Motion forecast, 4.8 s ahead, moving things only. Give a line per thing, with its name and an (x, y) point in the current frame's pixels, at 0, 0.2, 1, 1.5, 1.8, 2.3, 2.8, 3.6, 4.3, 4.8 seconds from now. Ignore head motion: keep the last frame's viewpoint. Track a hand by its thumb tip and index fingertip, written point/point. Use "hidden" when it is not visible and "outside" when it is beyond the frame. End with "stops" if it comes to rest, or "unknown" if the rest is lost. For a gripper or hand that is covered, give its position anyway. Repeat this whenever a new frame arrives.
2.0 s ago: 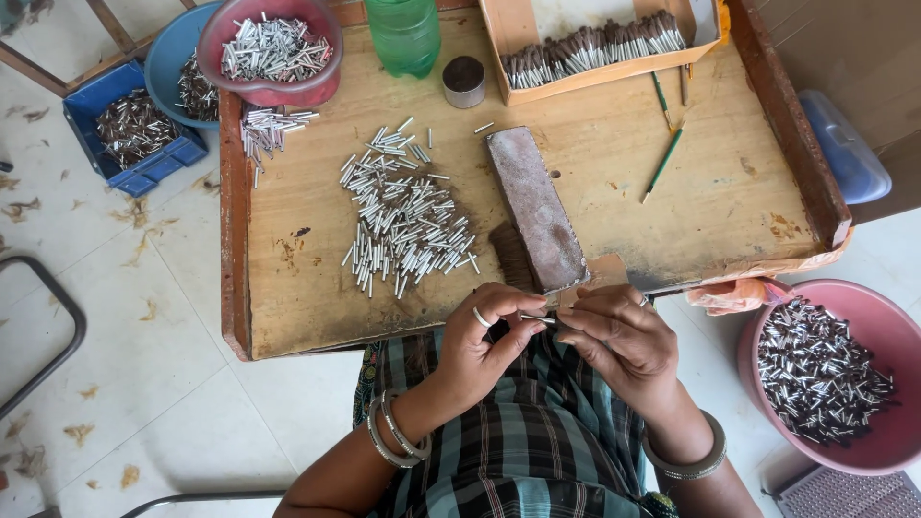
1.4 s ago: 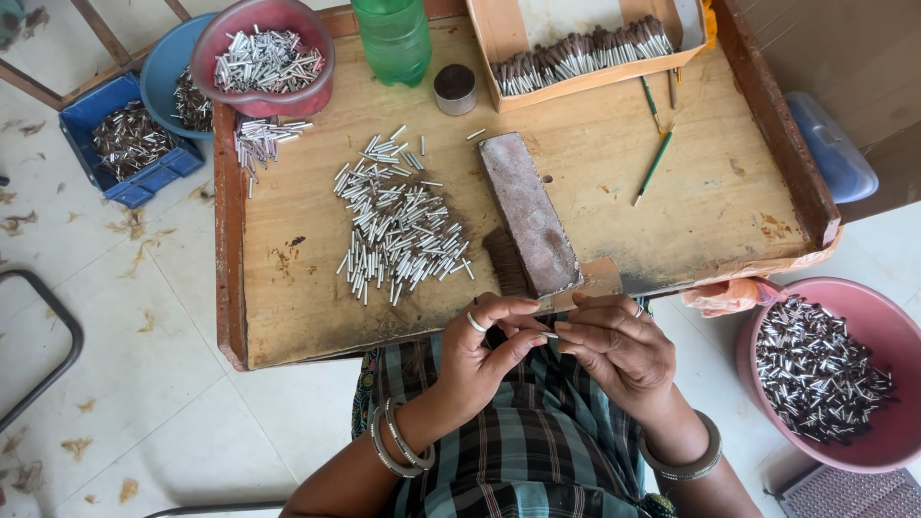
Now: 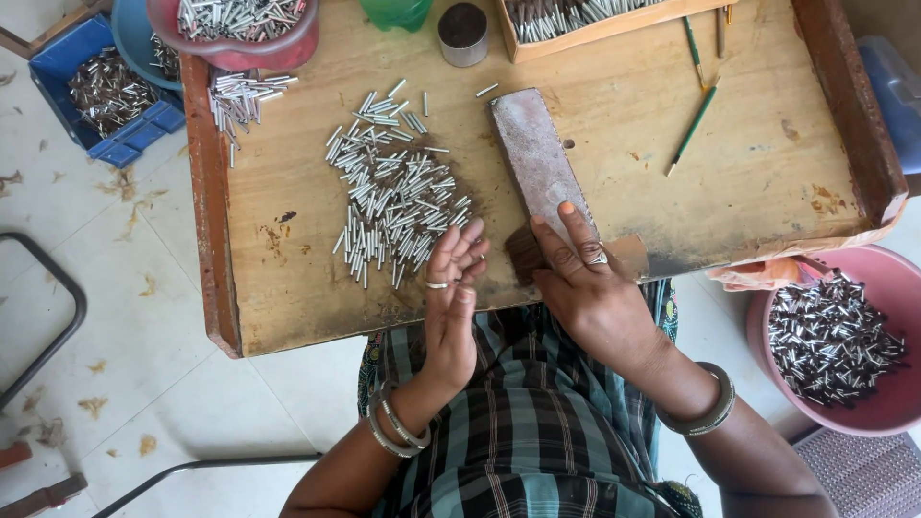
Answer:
small silver metal ferrule: hidden hidden hidden hidden hidden hidden (553, 299) (537, 316) (560, 326) (546, 319)
tuft of brown bristles: hidden hidden (571, 303) (536, 298) (550, 314) (556, 274) (564, 298) hidden hidden hidden
left hand: (466, 284)/(455, 224) (508, 298)/(503, 241) (554, 338)/(566, 288) (525, 304)/(536, 306) (539, 315)/(547, 320) (342, 139)/(335, 137) (544, 305)/(555, 294) (541, 322)/(537, 308) (547, 327)/(541, 297) (533, 320)/(529, 289)
right hand: (545, 284)/(545, 274) (536, 282)/(533, 258) (577, 321)/(557, 300) (540, 334)/(548, 307) (556, 323)/(556, 319) (557, 274)/(563, 264) (570, 301)/(569, 301) (559, 337)/(564, 317) (572, 340)/(575, 318) (557, 324)/(558, 311)

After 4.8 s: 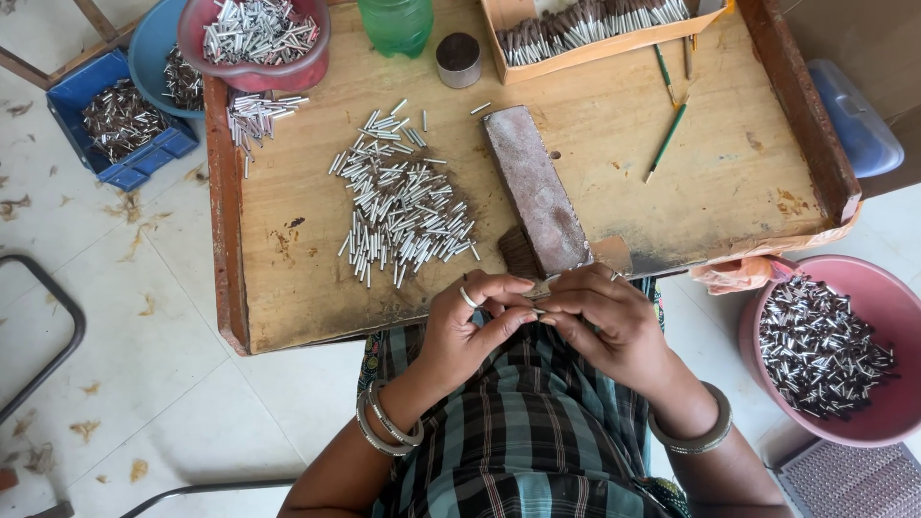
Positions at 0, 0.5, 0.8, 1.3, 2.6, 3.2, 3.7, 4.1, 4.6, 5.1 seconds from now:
small silver metal ferrule: hidden hidden hidden hidden hidden (551, 298) (542, 305) (552, 315) stops
tuft of brown bristles: hidden hidden hidden (534, 296) (555, 289) (563, 300) hidden hidden hidden hidden
left hand: (526, 315)/(523, 284) (500, 287)/(499, 244) (517, 288)/(515, 221) (541, 319)/(547, 262) (351, 168)/(341, 169) (545, 306)/(554, 292) (541, 309)/(542, 291) (543, 318)/(537, 286) (547, 322)/(537, 292) (548, 323)/(544, 287)
right hand: (549, 318)/(550, 305) (531, 270)/(530, 249) (527, 287)/(515, 259) (561, 309)/(560, 304) (560, 282)/(562, 277) (568, 305)/(571, 300) (563, 328)/(569, 302) (566, 329)/(564, 311) (568, 325)/(573, 308) (569, 326)/(572, 316)

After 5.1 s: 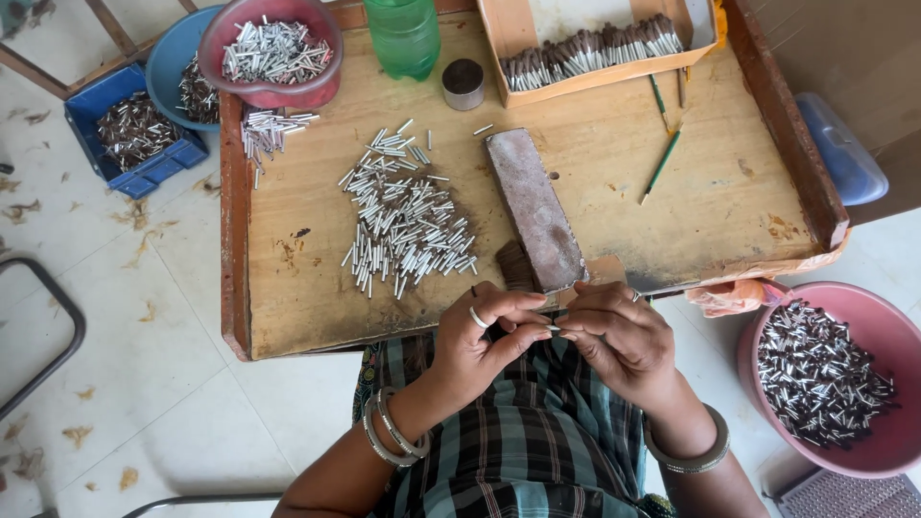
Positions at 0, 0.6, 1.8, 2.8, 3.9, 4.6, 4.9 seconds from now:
left hand: (543, 331)/(538, 295) (487, 286)/(475, 243) (540, 330)/(541, 316) (354, 182)/(348, 183) (543, 327)/(552, 314) (543, 336)/(537, 306) (546, 341)/(537, 309)
right hand: (563, 333)/(566, 323) (534, 283)/(535, 276) (554, 333)/(539, 302) (557, 294)/(560, 286) (563, 332)/(564, 323) (557, 345)/(557, 324) (557, 345)/(557, 324)

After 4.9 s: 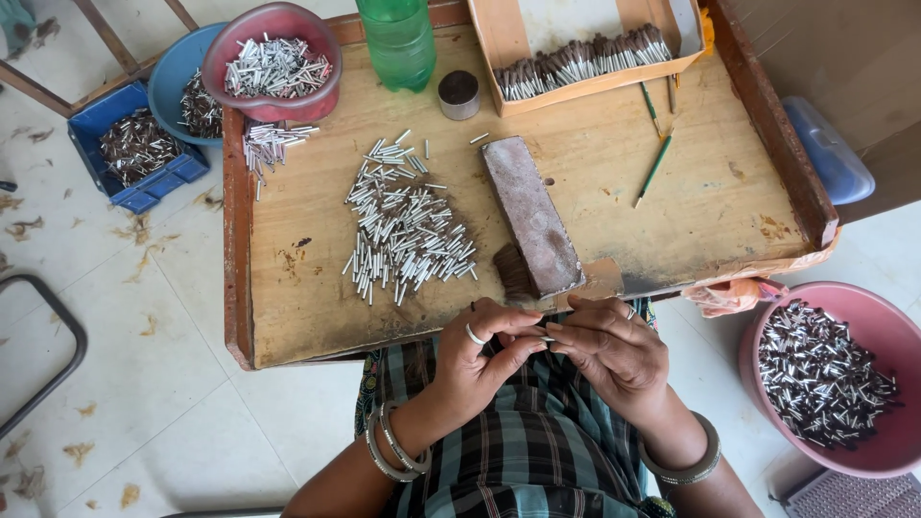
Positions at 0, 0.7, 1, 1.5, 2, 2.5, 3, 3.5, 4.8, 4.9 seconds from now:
left hand: (542, 347)/(532, 315) (482, 288)/(461, 244) (473, 307)/(480, 252) (493, 308)/(474, 253) (518, 310)/(507, 242) (543, 346)/(550, 324) (525, 320)/(531, 322) (464, 218)/(458, 209) (535, 328)/(542, 316) (534, 331)/(538, 317)
right hand: (553, 351)/(552, 329) (531, 318)/(504, 242) (525, 304)/(505, 254) (532, 298)/(535, 291) (524, 310)/(520, 286) (557, 344)/(545, 335) (533, 345)/(540, 319) (555, 304)/(556, 298) (556, 334)/(558, 325) (554, 340)/(549, 328)

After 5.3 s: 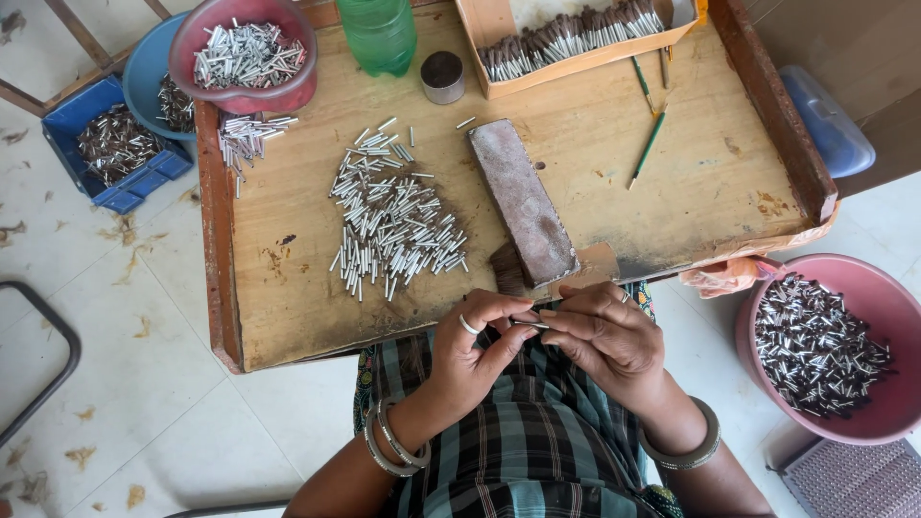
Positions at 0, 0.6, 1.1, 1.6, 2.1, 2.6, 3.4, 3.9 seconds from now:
small silver metal ferrule: (530, 324) (537, 329) (471, 269) hidden hidden hidden hidden hidden
tuft of brown bristles: hidden hidden hidden hidden (520, 292) (539, 306) (549, 299) (552, 290)
left hand: (530, 330)/(525, 304) (526, 334)/(518, 301) (479, 282)/(469, 251) (496, 310)/(502, 260) (511, 303)/(504, 238) (522, 306)/(526, 302) (364, 147)/(354, 138) (383, 154)/(372, 149)
right hand: (544, 345)/(548, 319) (543, 343)/(546, 323) (527, 317)/(529, 295) (517, 303)/(509, 265) (538, 300)/(536, 290) (548, 347)/(542, 293) (551, 295)/(554, 287) (556, 290)/(559, 284)

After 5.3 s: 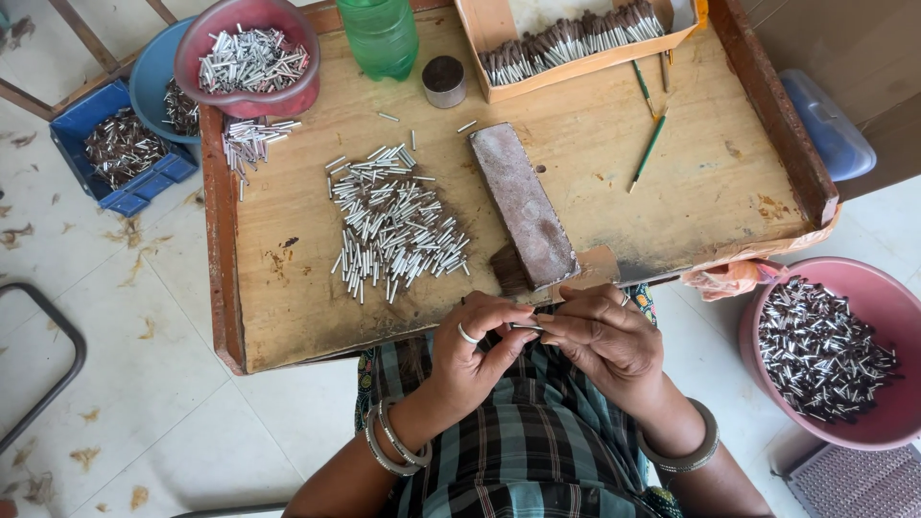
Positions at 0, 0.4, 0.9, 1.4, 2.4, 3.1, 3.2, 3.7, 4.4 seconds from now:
small silver metal ferrule: (525, 327) (539, 331) (539, 329) (472, 280) hidden hidden hidden hidden hidden
tuft of brown bristles: hidden hidden hidden hidden (519, 291) (530, 290) (535, 295) (554, 288) (555, 298)
left hand: (532, 333)/(524, 314) (532, 336)/(521, 306) (531, 334)/(521, 306) (493, 295)/(486, 274) (511, 302)/(501, 233) (526, 310)/(535, 314) (529, 314)/(541, 316) (375, 152)/(368, 148) (534, 306)/(540, 291)
right hand: (544, 345)/(544, 323) (547, 356)/(553, 316) (548, 337)/(546, 320) (524, 316)/(524, 293) (543, 295)/(542, 287) (535, 326)/(541, 306) (540, 326)/(544, 311) (553, 285)/(558, 278) (561, 304)/(560, 300)

